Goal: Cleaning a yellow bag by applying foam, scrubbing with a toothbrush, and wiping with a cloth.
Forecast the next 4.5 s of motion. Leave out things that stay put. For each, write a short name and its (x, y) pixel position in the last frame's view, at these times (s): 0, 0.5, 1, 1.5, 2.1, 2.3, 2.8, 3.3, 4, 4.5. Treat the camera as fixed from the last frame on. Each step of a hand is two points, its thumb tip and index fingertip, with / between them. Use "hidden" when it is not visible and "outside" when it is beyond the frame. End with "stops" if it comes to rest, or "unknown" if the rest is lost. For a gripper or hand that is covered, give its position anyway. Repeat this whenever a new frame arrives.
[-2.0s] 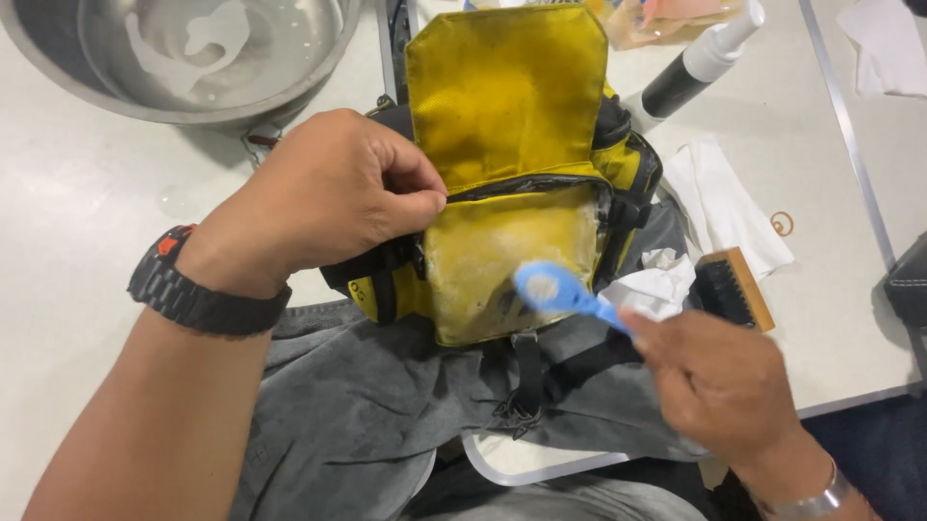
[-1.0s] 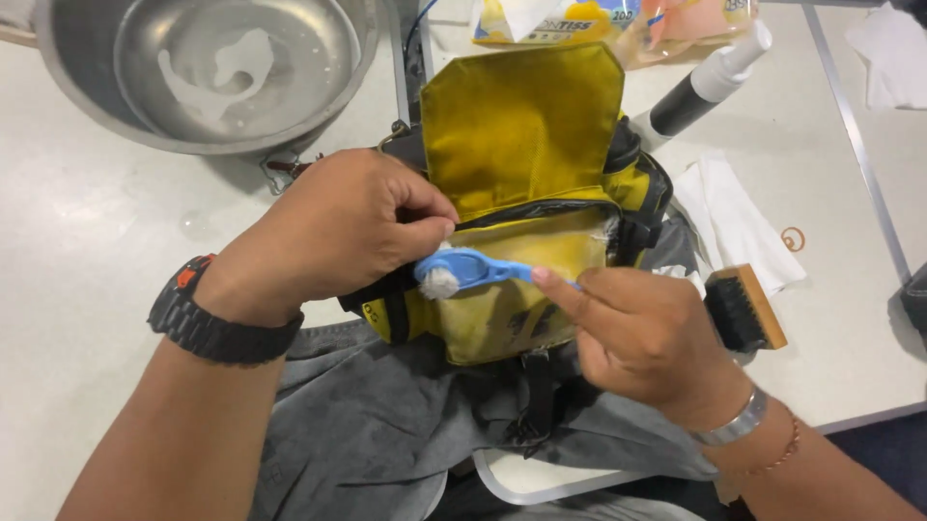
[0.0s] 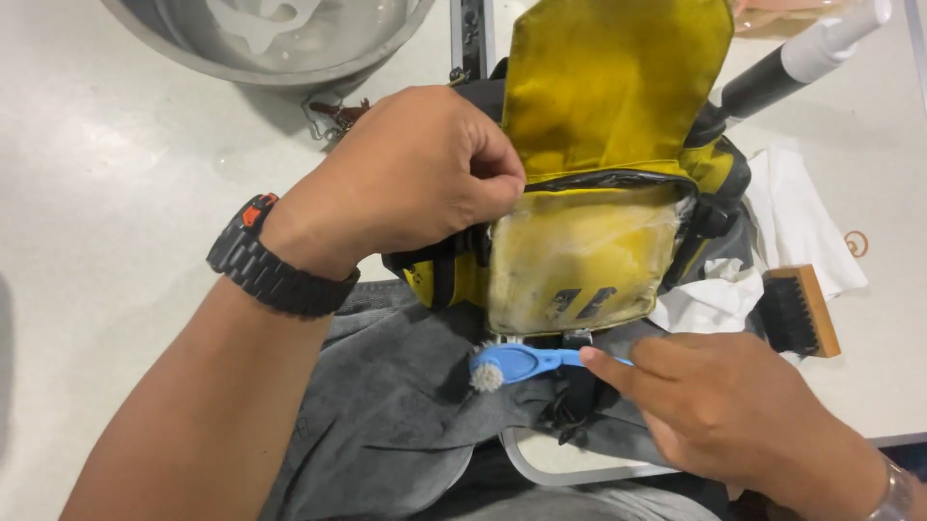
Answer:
blue scrubbing toothbrush: (587, 357) (627, 354) (713, 352) (746, 291) (679, 263) (670, 296) (595, 346) (641, 373) (698, 395) (609, 351)
left hand: (500, 184)/(477, 221) (500, 183)/(487, 221) (505, 183)/(501, 207) (507, 184)/(506, 203) (512, 182)/(512, 205) (506, 186)/(512, 208) (508, 179)/(484, 223) (504, 183)/(489, 214) stops
right hand: (641, 383)/(582, 351) (681, 377)/(628, 348) (721, 366)/(695, 337) (730, 314)/(718, 294) (683, 290)/(657, 256) (691, 317)/(640, 293) (623, 373)/(589, 338) (668, 405)/(645, 372) (710, 413)/(707, 380) (654, 351)/(627, 339)

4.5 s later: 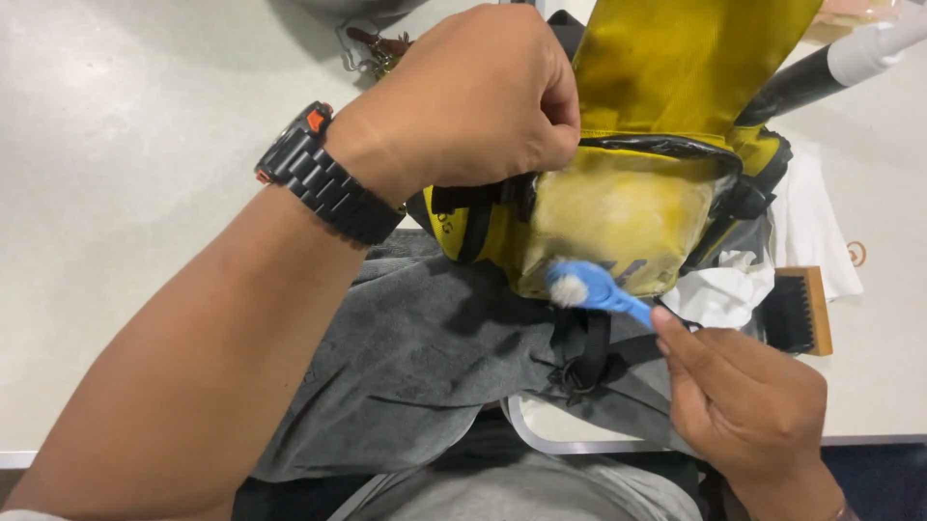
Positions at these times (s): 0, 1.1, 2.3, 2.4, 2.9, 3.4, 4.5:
yellow and black bag: (626, 159) (652, 154) (649, 165) stops
blue scrubbing toothbrush: (652, 318) (735, 357) (847, 276) (837, 297) stops
crumpled white tissue: (720, 294) (720, 294) (720, 294) (724, 293) (806, 242) (712, 190) (604, 219)
left hand: (553, 134)/(539, 164) (568, 133)/(562, 155) (466, 425)/(480, 392) (524, 436)/(536, 403) (606, 410)/(620, 377) (604, 411)/(619, 393) (607, 410)/(623, 390)
right hand: (679, 329)/(659, 312) (722, 389)/(718, 351) (775, 332)/(789, 291) (755, 322)/(800, 278) (875, 268)/(858, 255) (723, 257)/(684, 242) (678, 249)/(633, 264)

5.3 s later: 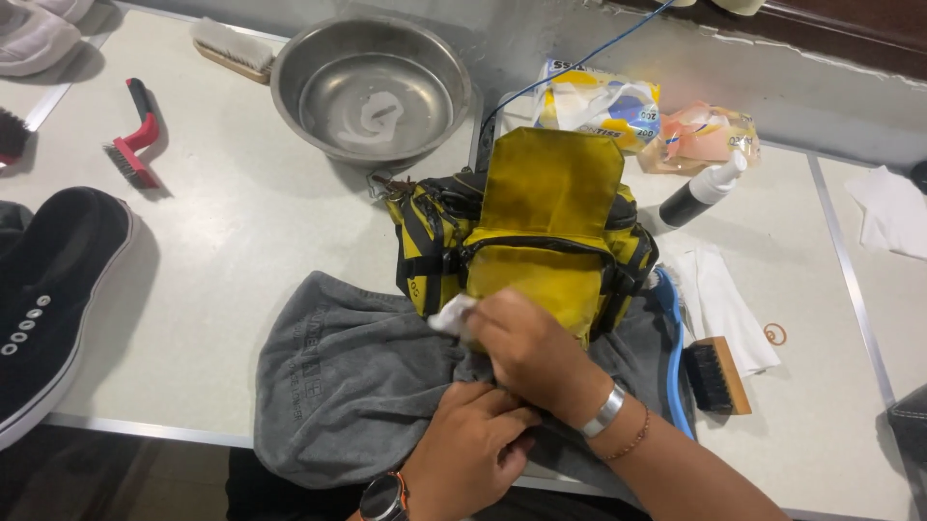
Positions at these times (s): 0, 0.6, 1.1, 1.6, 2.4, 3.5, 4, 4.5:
crumpled white tissue: (455, 314) (526, 250) (548, 350) (551, 320) (485, 358) (686, 362) (609, 350) (699, 203)
left hand: (522, 442)/(540, 424) (525, 437)/(536, 421) (525, 438)/(537, 420) (525, 439)/(537, 420) (525, 442)/(542, 418) (446, 436)/(450, 393) (321, 430)/(324, 413) (257, 411)/(241, 412)
right hand: (468, 325)/(468, 326) (540, 254)/(557, 272) (588, 343)/(559, 353) (588, 322)/(565, 327) (494, 367)/(519, 386) (712, 339)/(730, 320) (637, 381)/(631, 354) (693, 282)/(712, 256)

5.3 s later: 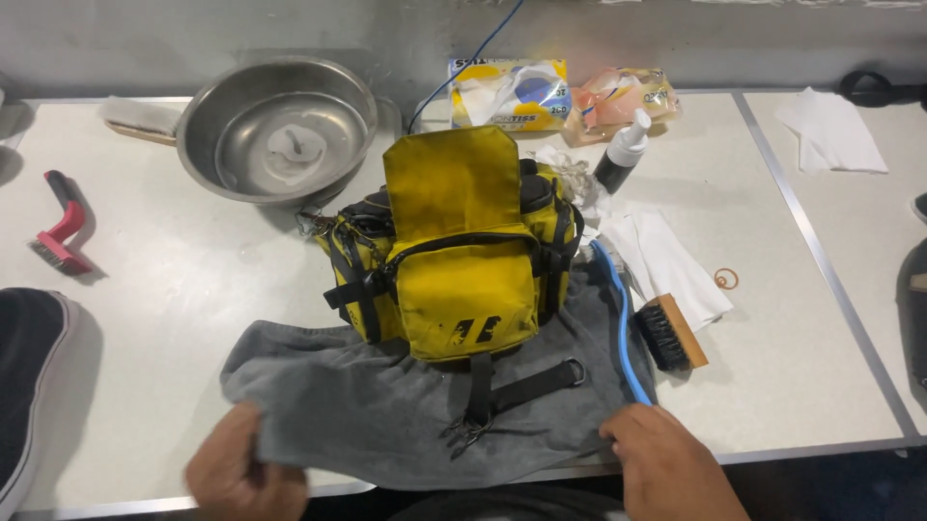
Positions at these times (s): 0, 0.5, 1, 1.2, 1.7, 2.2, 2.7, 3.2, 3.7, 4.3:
grey towel: (435, 405) (453, 298) (448, 334) (443, 306) (447, 298) (448, 361) (448, 325) (456, 379) (436, 414) (426, 410)
left hand: (300, 399)/(317, 395) (459, 334)/(470, 292) (449, 385)/(461, 346) (455, 348)/(467, 287) (470, 357)/(471, 292) (454, 419)/(468, 373) (436, 371)/(444, 293) (425, 425)/(445, 372) (299, 476)/(353, 428) (182, 463)/(214, 417)
right hand: (619, 439)/(596, 430) (525, 241)/(510, 240) (509, 333)/(506, 306) (541, 328)/(530, 323) (508, 319)/(504, 290) (520, 388)/(507, 361) (536, 314)/(519, 278) (543, 381)/(525, 351) (627, 438)/(611, 421) (663, 437)/(619, 430)

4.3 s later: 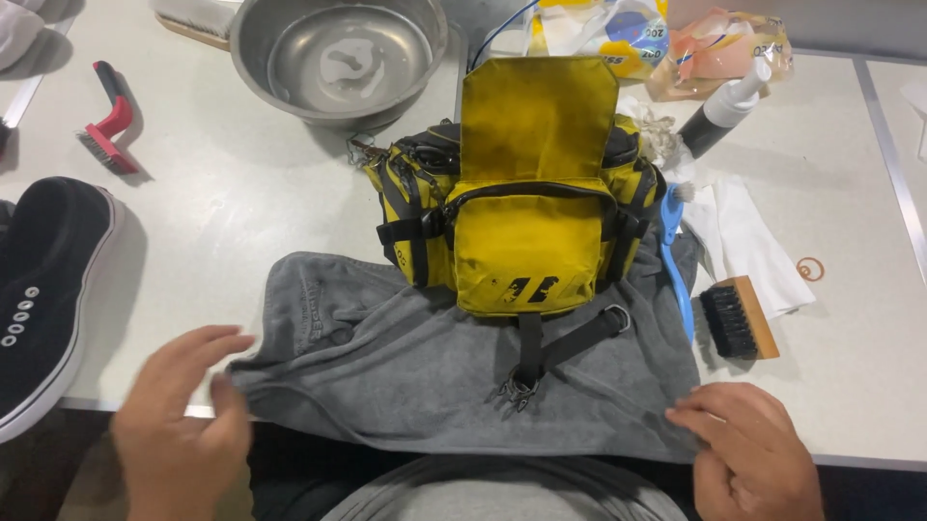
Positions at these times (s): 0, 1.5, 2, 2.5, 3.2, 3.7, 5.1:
left hand: (223, 385)/(257, 344) (472, 269)/(457, 306) (441, 342)/(437, 306) (522, 408)/(528, 396) (533, 404)/(548, 384) (528, 402)/(552, 369) (322, 319)/(300, 264)
right hand: (721, 434)/(672, 419) (581, 264)/(587, 306) (622, 335)/(617, 318) (574, 366)/(571, 348) (573, 365)/(568, 347) (577, 366)/(570, 351) (689, 355)/(683, 338)

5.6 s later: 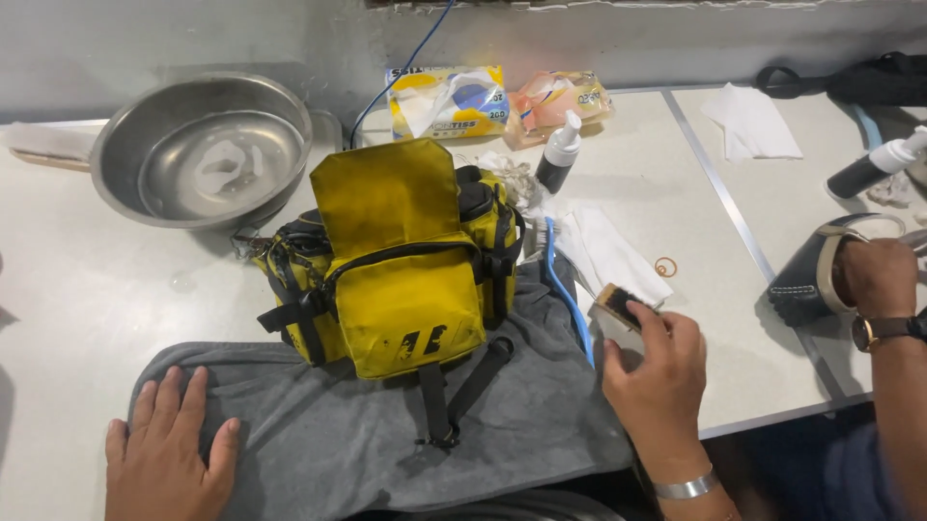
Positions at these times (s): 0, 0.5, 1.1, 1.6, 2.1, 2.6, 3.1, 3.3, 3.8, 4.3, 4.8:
yellow and black bag: (398, 263) (398, 263) (398, 263) (398, 263) (398, 263) (398, 263) (398, 263) (398, 263) (421, 246) (418, 247) (412, 243)
blue scrubbing toothbrush: (565, 292) (565, 292) (565, 292) (565, 292) (607, 263) (569, 365) (549, 396) (546, 402) (537, 400) (535, 398) (525, 401)
wooden brush with black bristles: (623, 307) (632, 326) (629, 362) stops
folded white paper towel: (611, 260) (611, 260) (594, 234) (607, 206) (619, 233) stops
left hand: (233, 420)/(199, 372) (231, 422)/(200, 374) (238, 420)/(207, 372) (241, 421)/(208, 375) (240, 420)/(210, 374) (232, 423)/(205, 376) (266, 400)/(277, 369) (444, 351)/(486, 331) (451, 283)/(486, 281) (485, 306)/(475, 284) (495, 321)/(475, 272)
right hand: (612, 343)/(631, 304) (633, 345)/(642, 317) (595, 270)/(581, 249) (579, 239)/(580, 230) (598, 237)/(598, 248) (564, 365)/(551, 368) (553, 375)/(548, 395) (558, 371)/(548, 388) (547, 381)/(541, 390) (547, 384)/(540, 391) (545, 388)/(529, 387)

